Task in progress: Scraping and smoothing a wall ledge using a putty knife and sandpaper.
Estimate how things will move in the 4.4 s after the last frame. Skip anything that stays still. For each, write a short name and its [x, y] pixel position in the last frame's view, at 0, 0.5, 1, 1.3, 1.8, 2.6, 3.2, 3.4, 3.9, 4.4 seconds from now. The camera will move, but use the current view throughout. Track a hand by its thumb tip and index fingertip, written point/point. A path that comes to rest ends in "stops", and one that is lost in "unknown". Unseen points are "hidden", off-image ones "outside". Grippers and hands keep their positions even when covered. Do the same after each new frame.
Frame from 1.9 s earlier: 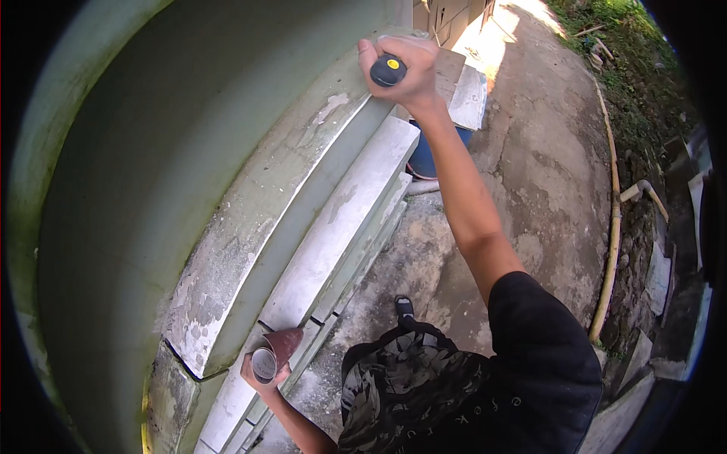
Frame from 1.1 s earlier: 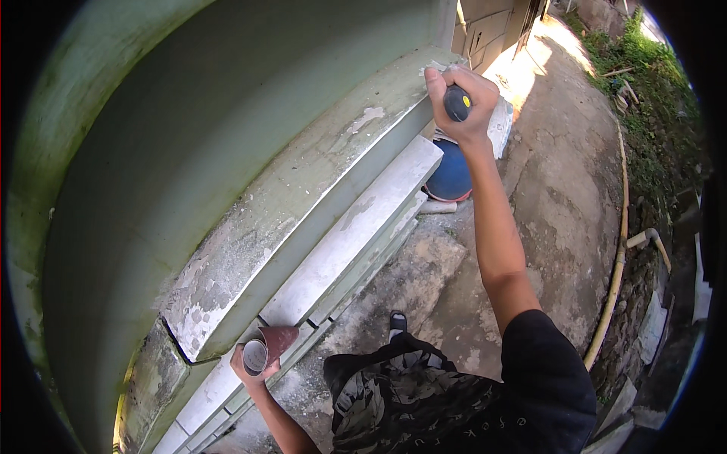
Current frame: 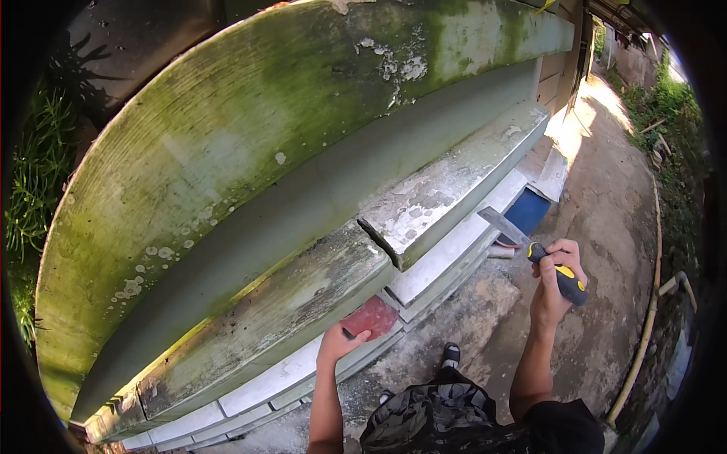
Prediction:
putty knife with black and yellow handle: [536, 253] [451, 219] [424, 267] [476, 206] [472, 231] [522, 211] [485, 209] [462, 230] [468, 217] [468, 201]
right hand: [540, 259]/[542, 258] [449, 209]/[455, 212] [416, 255]/[425, 257] [470, 202]/[478, 201] [474, 233]/[480, 224] [490, 229]/[500, 214] [414, 240]/[441, 213] [399, 249]/[442, 247] [411, 212]/[456, 235] [411, 192]/[463, 218]

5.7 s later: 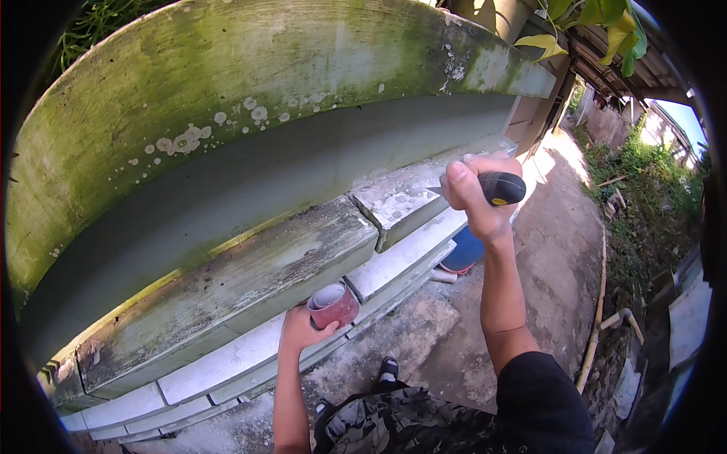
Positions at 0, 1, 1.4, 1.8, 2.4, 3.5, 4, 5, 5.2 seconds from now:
putty knife with black and yellow handle: [479, 188] [550, 190] [554, 203] [568, 166] [544, 158] [541, 165] [534, 160] [466, 195] [488, 205]
red sandpaper wrapped around a small cup: [333, 305] [325, 311] [317, 312] [289, 328] [287, 334] [288, 337] [305, 324] [328, 312] [331, 310]
left hand: [336, 326]/[325, 303] [328, 333]/[318, 312] [324, 331]/[307, 311] [297, 340]/[266, 321] [298, 329]/[265, 313] [294, 346]/[261, 332] [313, 333]/[282, 320] [330, 324]/[313, 313] [333, 321]/[316, 308]
right hand: [436, 162]/[463, 194] [569, 185]/[570, 183] [561, 185]/[559, 201] [589, 159]/[582, 173] [559, 148]/[554, 159] [565, 158]/[560, 165] [549, 137]/[543, 150] [507, 170]/[491, 163] [546, 207]/[539, 180]

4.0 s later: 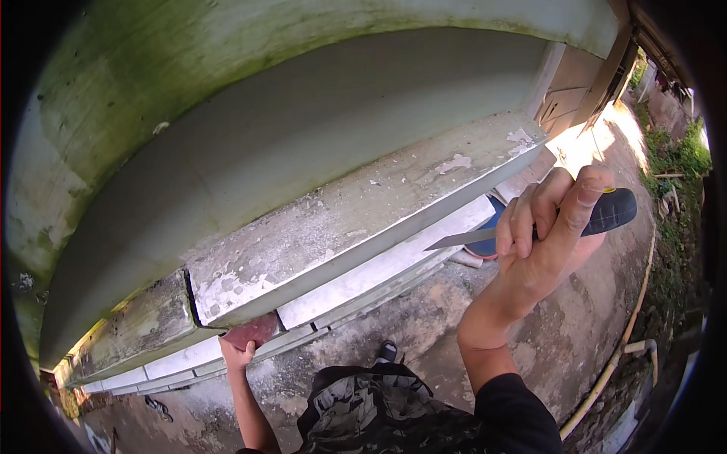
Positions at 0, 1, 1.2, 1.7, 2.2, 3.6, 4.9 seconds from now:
putty knife with black and yellow handle: [534, 225] [271, 325] [280, 370] [176, 354] [256, 385] [371, 222] [198, 287]
red sandpaper wrapped around a small cup: [252, 331] [271, 325] [269, 327] [267, 327] [271, 325] [300, 375] [272, 315]
left hand: [254, 343]/[234, 324] [270, 338]/[258, 322] [268, 339]/[257, 321] [270, 343]/[260, 321] [274, 342]/[258, 314] [303, 387]/[284, 370] [269, 335]/[261, 311]
right hand: [591, 172]/[569, 194] [296, 347]/[321, 278] outside/[365, 424] [157, 368]/[203, 353] [257, 451]/[295, 435] [363, 171]/[380, 225] [173, 303]/[183, 301]

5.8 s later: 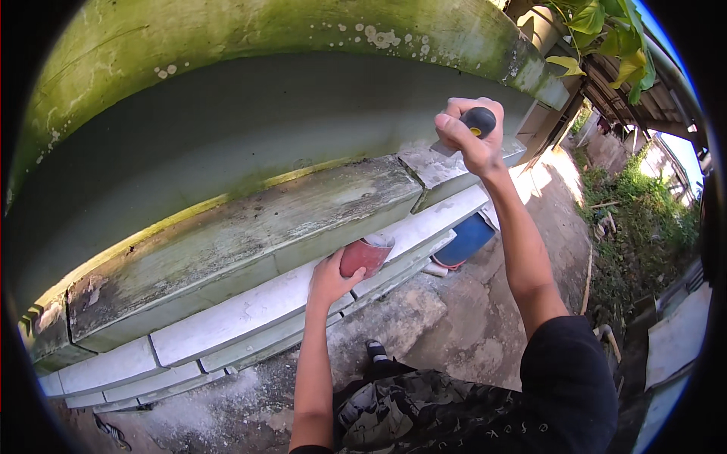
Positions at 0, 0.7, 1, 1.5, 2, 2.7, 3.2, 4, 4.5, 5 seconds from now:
putty knife with black and yellow handle: [463, 131] [437, 150] [465, 125] [475, 125] [480, 125] [474, 123] [462, 125] [461, 126] [473, 125] [474, 125]
right hand: [435, 118]/[454, 143] [421, 146]/[437, 155] [445, 125]/[457, 139] [462, 112]/[468, 127] [458, 115]/[468, 131] [460, 118]/[468, 133] [442, 120]/[454, 133] [441, 122]/[455, 133] [451, 115]/[463, 128] [450, 122]/[462, 133]

